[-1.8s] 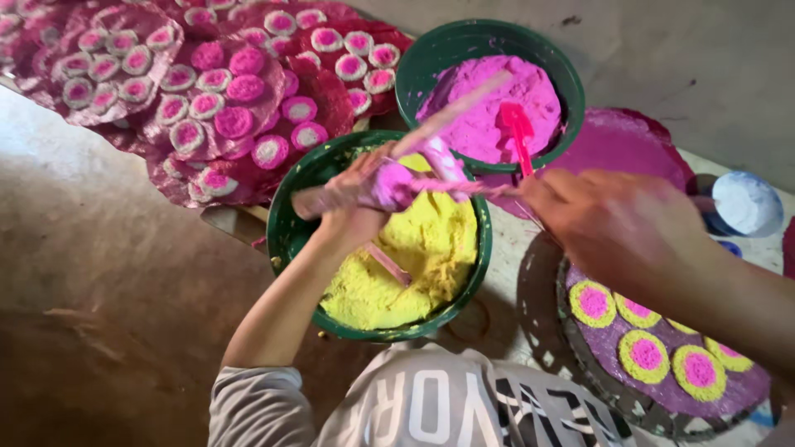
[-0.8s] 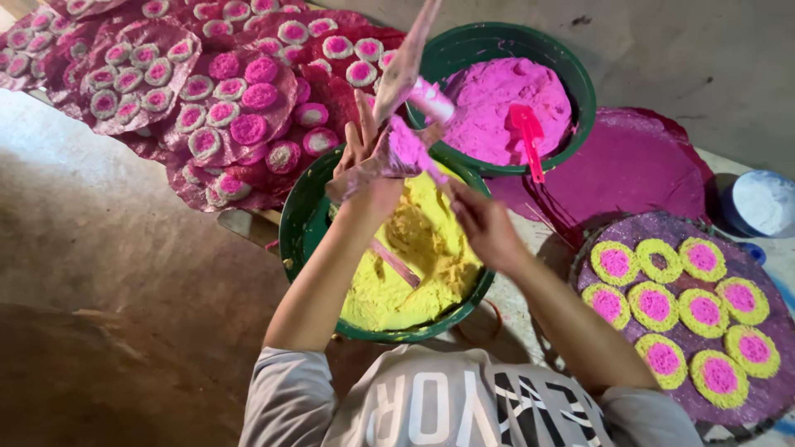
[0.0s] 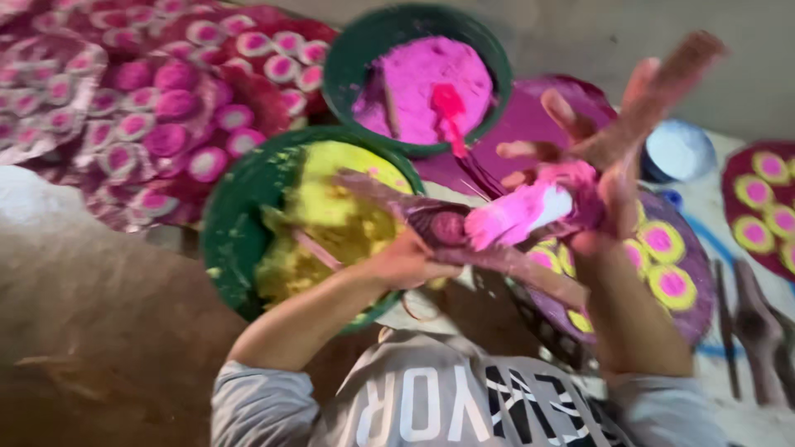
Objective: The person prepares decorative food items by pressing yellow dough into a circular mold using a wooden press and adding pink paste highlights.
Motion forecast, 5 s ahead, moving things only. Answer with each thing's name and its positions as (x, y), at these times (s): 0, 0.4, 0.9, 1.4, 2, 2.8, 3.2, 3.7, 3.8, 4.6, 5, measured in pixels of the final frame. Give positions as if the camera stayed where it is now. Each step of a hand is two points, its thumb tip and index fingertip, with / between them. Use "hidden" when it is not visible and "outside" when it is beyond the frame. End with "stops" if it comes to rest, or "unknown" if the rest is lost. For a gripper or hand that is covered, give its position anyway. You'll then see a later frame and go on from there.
wooden press with pink paste: (522, 217) (567, 336) (643, 243) (594, 205) (581, 191) (441, 270) (429, 271) (445, 261) (447, 264) stops
wooden press with yellow dough: (758, 329) (758, 329) (758, 329) (758, 329) (758, 329) (758, 329) (758, 329) (713, 346) (707, 352) (740, 398) (740, 398)
purple mesh sheet with yellow-pink dough rounds: (634, 267) (634, 267) (634, 267) (634, 267) (634, 267) (634, 267) (634, 267) (634, 267) (634, 267) (594, 261) (587, 261)
left hand: (467, 271)/(482, 244) (555, 305)/(575, 307) (563, 172)/(630, 129) (529, 140)/(539, 148) (503, 101)/(536, 100) (448, 206)/(435, 207) (439, 218)/(429, 207) (462, 263)/(460, 246) (469, 262)/(468, 245) (506, 240)/(495, 236) (503, 237)/(497, 229)
right hand: (589, 199)/(573, 114) (611, 350)/(622, 300) (696, 269)/(642, 306) (631, 226)/(629, 260) (643, 228)/(590, 262) (752, 343)/(736, 325) (694, 336)/(702, 323) (682, 384)/(738, 364) (674, 386)/(723, 361) (679, 290)/(690, 289) (675, 278)/(683, 282)

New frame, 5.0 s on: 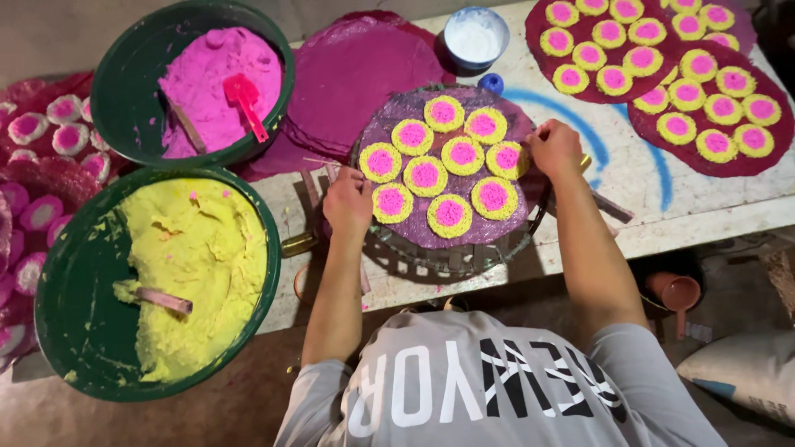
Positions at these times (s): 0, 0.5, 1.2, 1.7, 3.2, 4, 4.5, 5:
wooden press with pink paste: (319, 231) (319, 231) (319, 231) (319, 231) (319, 231) (319, 231) (297, 257) (389, 223)
wooden press with yellow dough: (598, 199) (598, 199) (598, 199) (559, 216) (683, 149) (504, 234) (423, 343) (423, 343)
purple mesh sheet with yellow-pink dough rounds: (445, 165) (512, 162) (733, 178) (693, 199) stops
empty round pink mesh sheet: (364, 77) (364, 77) (364, 77) (364, 77) hidden (384, 237) (390, 260) (390, 260)
left hand: (369, 183)/(359, 179) (439, 133)/(433, 126) (632, 137)/(632, 131) (447, 181)/(437, 168) unknown
right hand: (530, 137)/(538, 137) (613, 124)/(618, 123) outside (563, 258)/(569, 196) (688, 209)/(698, 190) (554, 228)/(569, 193) (550, 190)/(550, 176) (420, 289)/(401, 257)

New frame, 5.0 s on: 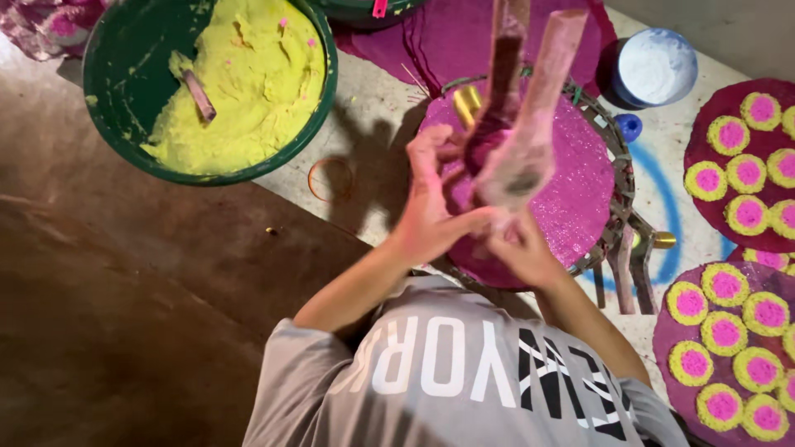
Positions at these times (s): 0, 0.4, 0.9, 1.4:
wooden press with pink paste: (509, 155) (641, 208) (539, 163) (470, 145)
thin orange ring mold: (330, 180) (343, 191) (455, 180) (454, 181)
left hand: (480, 201)/(436, 131) (358, 215)/(355, 209) (419, 131)/(441, 97) (346, 98)/(377, 108)
right hand: (483, 235)/(485, 196) (588, 256)/(585, 230) (582, 213)/(557, 214) (511, 150)/(543, 201)

